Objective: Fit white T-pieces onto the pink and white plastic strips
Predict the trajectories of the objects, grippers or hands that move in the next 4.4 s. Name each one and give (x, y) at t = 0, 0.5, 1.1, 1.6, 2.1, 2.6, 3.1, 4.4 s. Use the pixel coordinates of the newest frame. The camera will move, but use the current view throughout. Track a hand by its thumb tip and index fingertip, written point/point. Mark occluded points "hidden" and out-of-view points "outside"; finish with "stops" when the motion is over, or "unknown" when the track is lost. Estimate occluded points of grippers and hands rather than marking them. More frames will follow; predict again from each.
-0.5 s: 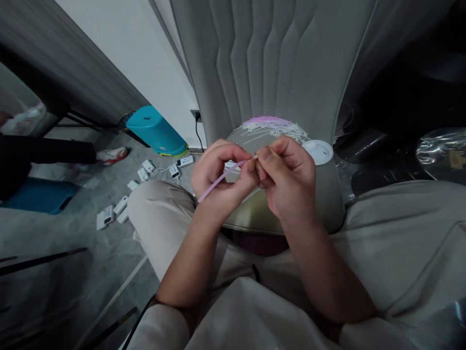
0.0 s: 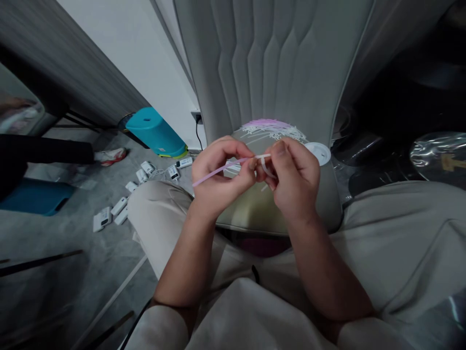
pink plastic strip: (221, 169) (230, 181) (239, 187) (246, 191) (244, 201) (229, 201) (250, 190) (281, 132)
white plastic strip with T-piece: (264, 167) (274, 175) (288, 183) (293, 189) (304, 194) (296, 190) hidden (323, 176)
left hand: (259, 160)/(252, 160) (270, 169)/(261, 174) (286, 172)/(271, 176) (302, 180)/(278, 179) (314, 192)/(281, 186) unknown
right hand: (274, 137)/(269, 169) (283, 146)/(273, 182) (296, 151)/(291, 194) (300, 158)/(295, 198) (313, 164)/(299, 208) (313, 158)/(297, 205) (318, 159)/(292, 196) (362, 130)/(314, 188)

